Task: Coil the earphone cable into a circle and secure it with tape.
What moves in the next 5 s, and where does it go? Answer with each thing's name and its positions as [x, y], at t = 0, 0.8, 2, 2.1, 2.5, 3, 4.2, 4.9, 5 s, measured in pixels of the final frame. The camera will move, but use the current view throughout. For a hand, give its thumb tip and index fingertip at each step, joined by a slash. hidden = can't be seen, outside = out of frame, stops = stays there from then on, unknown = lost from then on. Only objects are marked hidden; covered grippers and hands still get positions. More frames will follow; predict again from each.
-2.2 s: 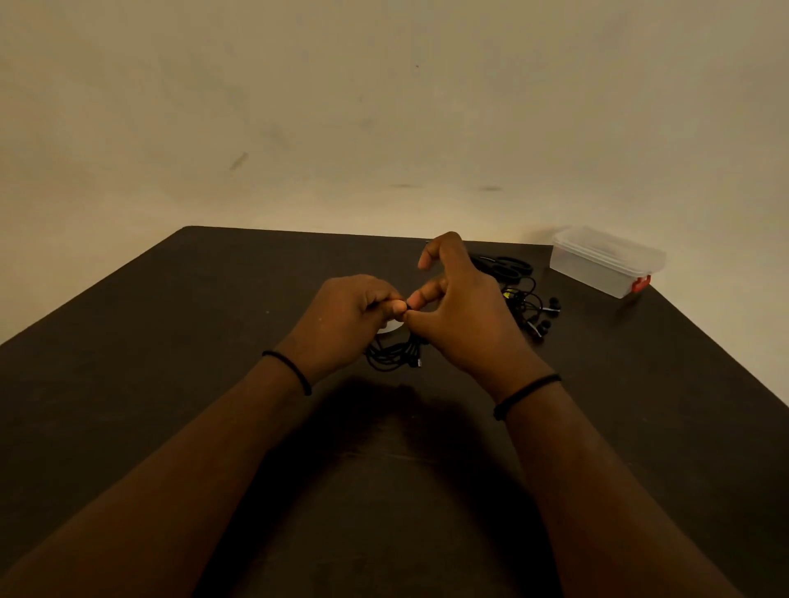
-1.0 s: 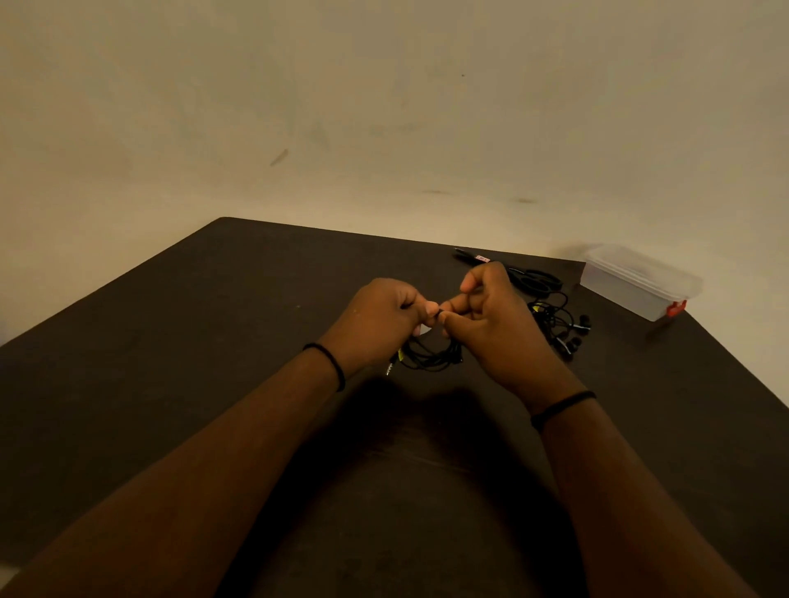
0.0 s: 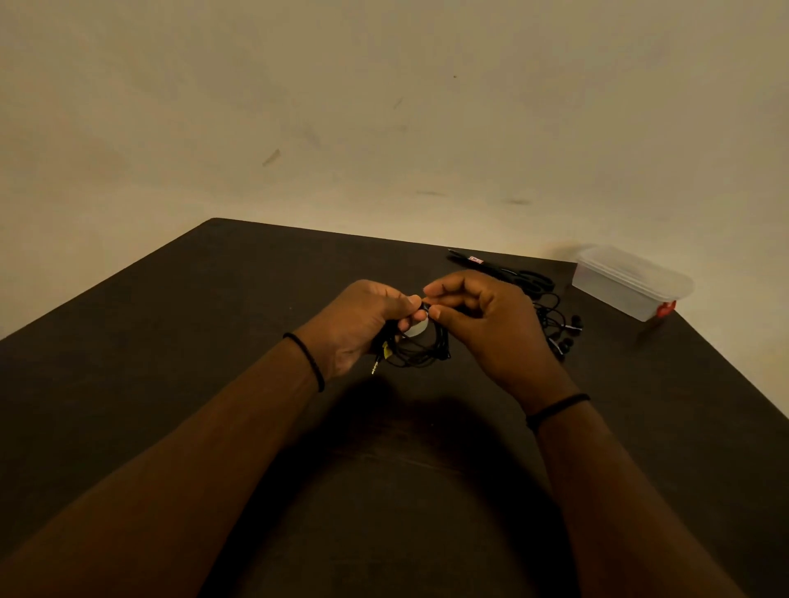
coiled black earphones with yellow tag: [415, 340] [413, 344] [424, 355] [424, 356] [430, 353] [422, 348] [407, 342] [404, 348] [406, 348]
left hand: [418, 298]/[426, 318] [420, 300]/[427, 323] [432, 311]/[431, 337] [432, 311]/[433, 339] [431, 310]/[432, 336] [431, 312]/[436, 331] [405, 311]/[410, 326] [407, 313]/[410, 329] [410, 315]/[416, 329]
right hand: [433, 309]/[429, 290] [435, 308]/[428, 306] [439, 323]/[428, 342] [439, 325]/[427, 339] [441, 320]/[427, 335] [435, 311]/[434, 333] [415, 317]/[405, 311] [412, 321]/[414, 324] [419, 318]/[421, 322]

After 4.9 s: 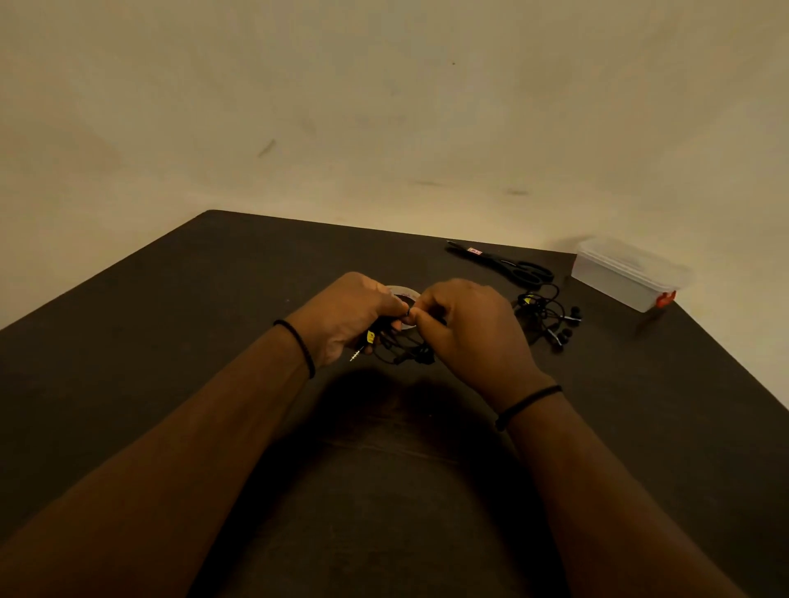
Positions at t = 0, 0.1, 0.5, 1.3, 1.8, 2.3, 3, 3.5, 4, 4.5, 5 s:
left hand: [405, 304]/[408, 320] [408, 307]/[414, 320] [409, 305]/[413, 323] [407, 307]/[409, 325] [401, 306]/[403, 321] [410, 301]/[414, 314] [407, 291]/[405, 314] [411, 287]/[410, 314] [414, 298]/[418, 313] stops
right hand: [410, 312]/[412, 316] [417, 309]/[420, 314] [425, 309]/[421, 314] [397, 329]/[409, 309] [405, 312]/[404, 305] [423, 303]/[421, 304] [416, 319]/[420, 291] [429, 306]/[427, 316] [422, 306]/[422, 302] [416, 310]/[417, 303] [415, 305]/[413, 300]

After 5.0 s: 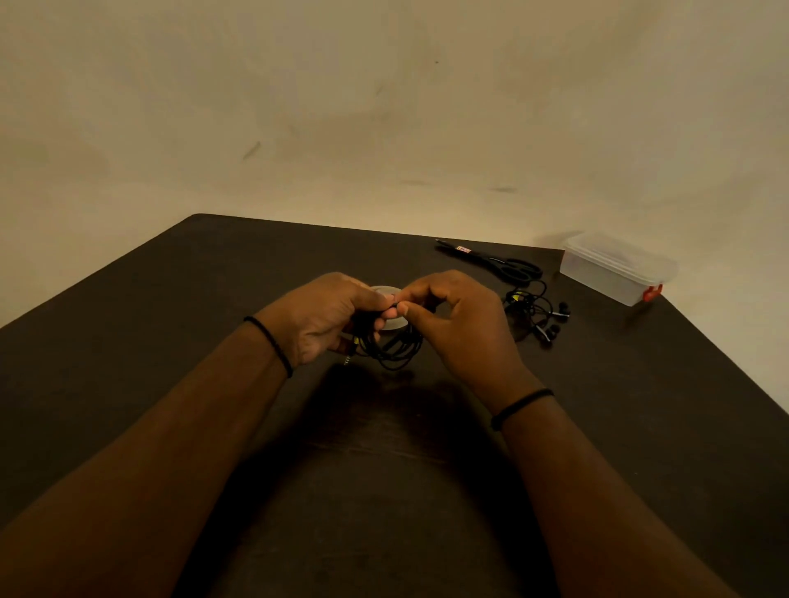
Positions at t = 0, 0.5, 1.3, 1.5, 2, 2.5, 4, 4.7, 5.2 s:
coiled black earphones with yellow tag: [391, 339] [388, 345] [387, 342] [379, 340] [390, 335] [393, 340] [377, 343] [374, 343] [378, 334]
right hand: [400, 305]/[398, 301] [398, 308]/[399, 310] [404, 312]/[402, 308] [398, 320]/[392, 312] [417, 291]/[410, 301] [414, 297]/[413, 302] [389, 317]/[405, 262] [391, 318]/[388, 277] [411, 287]/[421, 266]

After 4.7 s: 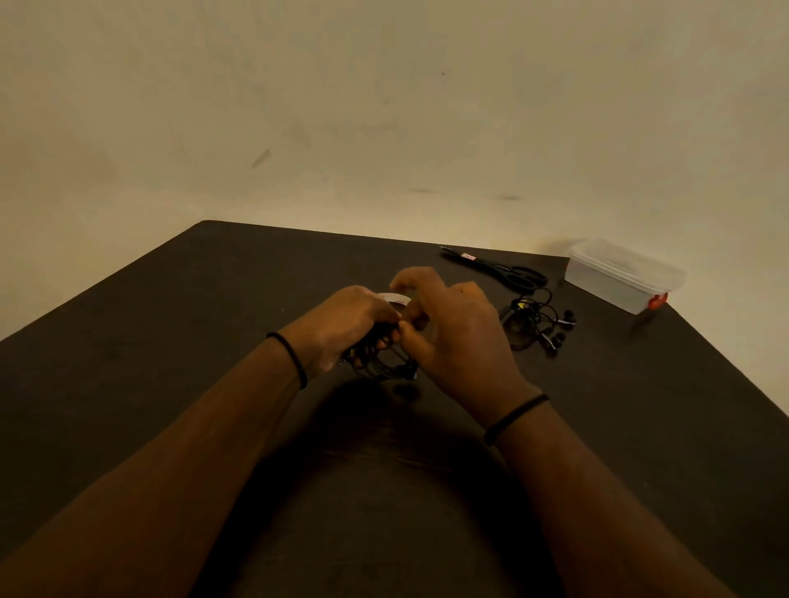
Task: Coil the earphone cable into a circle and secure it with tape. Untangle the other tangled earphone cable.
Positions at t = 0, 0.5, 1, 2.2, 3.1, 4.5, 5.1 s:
coiled black earphones with yellow tag: [381, 350] [386, 342] [394, 347] [395, 349] [639, 406] [751, 514] [751, 514]
tangled black earphones with yellow tag: [534, 319] [534, 319] [534, 319] [534, 319] [534, 319] [534, 319] [499, 312]
roll of clear tape: [392, 312] [392, 312] [392, 312] [392, 312] [392, 312] [392, 312] [384, 294]
left hand: [397, 316]/[404, 326] [392, 305]/[401, 328] [402, 299]/[410, 326] [402, 306]/[400, 338] [619, 377]/[616, 379] [407, 347]/[391, 325] [393, 303]/[391, 289]
right hand: [398, 325]/[396, 285] [419, 295]/[429, 274] [419, 307]/[418, 328] [428, 302]/[419, 319] [674, 379]/[668, 389] [515, 337]/[503, 345] [518, 300]/[518, 300]

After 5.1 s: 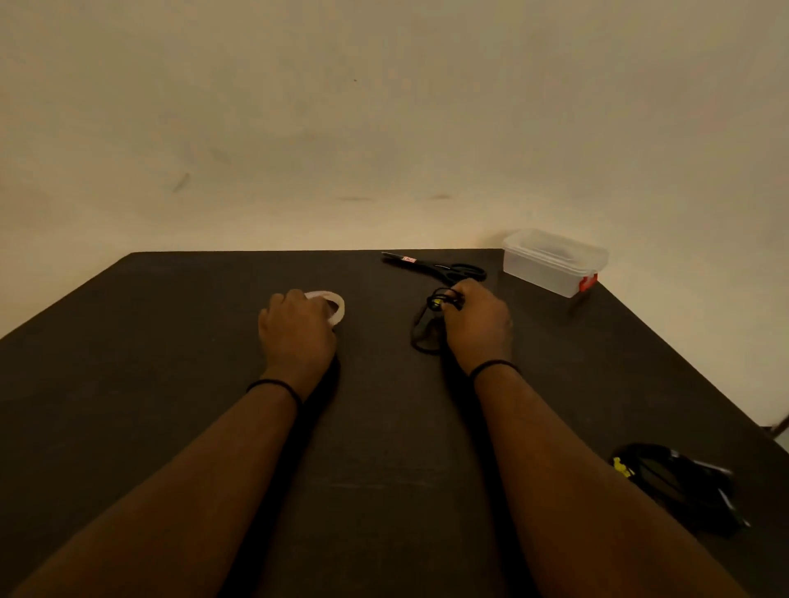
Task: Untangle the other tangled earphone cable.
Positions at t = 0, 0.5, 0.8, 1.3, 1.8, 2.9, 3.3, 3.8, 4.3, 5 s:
tangled black earphones with yellow tag: [438, 312] [351, 321] [364, 331] [375, 339] [345, 310] [323, 296] [327, 304] [333, 302] [343, 328] [338, 334]
roll of clear tape: [318, 308] [293, 311] stops
left hand: [327, 317]/[325, 303] [311, 309]/[326, 318] [329, 332]/[337, 324] [349, 347]/[351, 330] [308, 316]/[320, 313] [293, 304]/[308, 296] [310, 303]/[323, 303] [297, 302]/[287, 298] [331, 313]/[336, 311] [317, 309]/[315, 315]
right hand: [452, 298]/[452, 298] [349, 319]/[363, 316] [362, 325]/[369, 310] [374, 319]/[381, 331] [394, 292]/[386, 299] [332, 350]/[333, 346] [336, 338]/[339, 343] [340, 328]/[338, 339] [351, 317]/[333, 333] [352, 325]/[356, 326]

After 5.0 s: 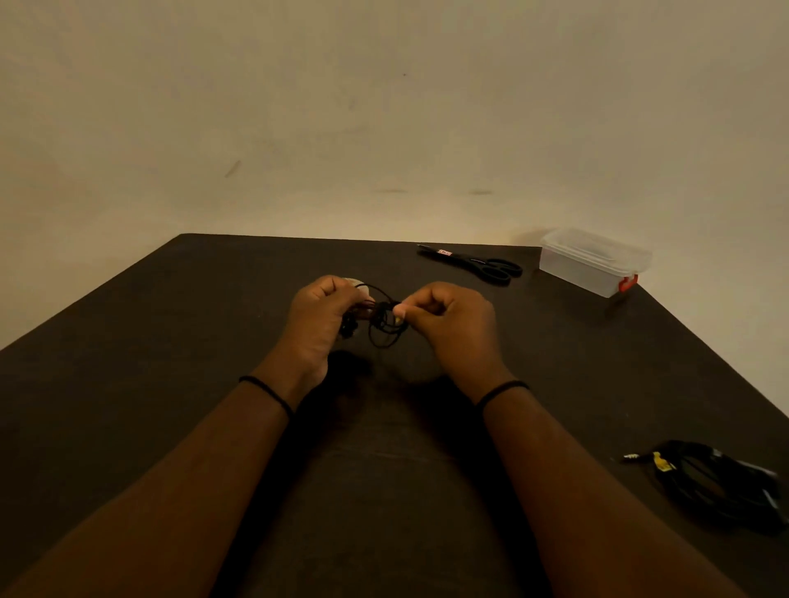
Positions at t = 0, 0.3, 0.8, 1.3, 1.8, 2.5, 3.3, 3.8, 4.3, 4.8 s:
tangled black earphones with yellow tag: [382, 317] [397, 287] [389, 306] [378, 307] [376, 307] [389, 319] [385, 308] [357, 300] [367, 296] [365, 303]
left hand: [366, 291]/[365, 296] [341, 283]/[342, 285] [367, 289]/[379, 290] [364, 292]/[370, 290] [360, 285]/[372, 284] [384, 303]/[384, 300] [372, 293]/[375, 297] [338, 291]/[357, 286] [353, 274]/[362, 278] [355, 275]/[363, 273]
right hand: [398, 308]/[402, 310] [456, 269]/[448, 272] [432, 273]/[429, 272] [413, 280]/[427, 277] [414, 279]/[410, 275] [403, 290]/[402, 288] [411, 286]/[409, 287] [448, 262]/[438, 261] [479, 272]/[477, 268] [423, 279]/[428, 276]

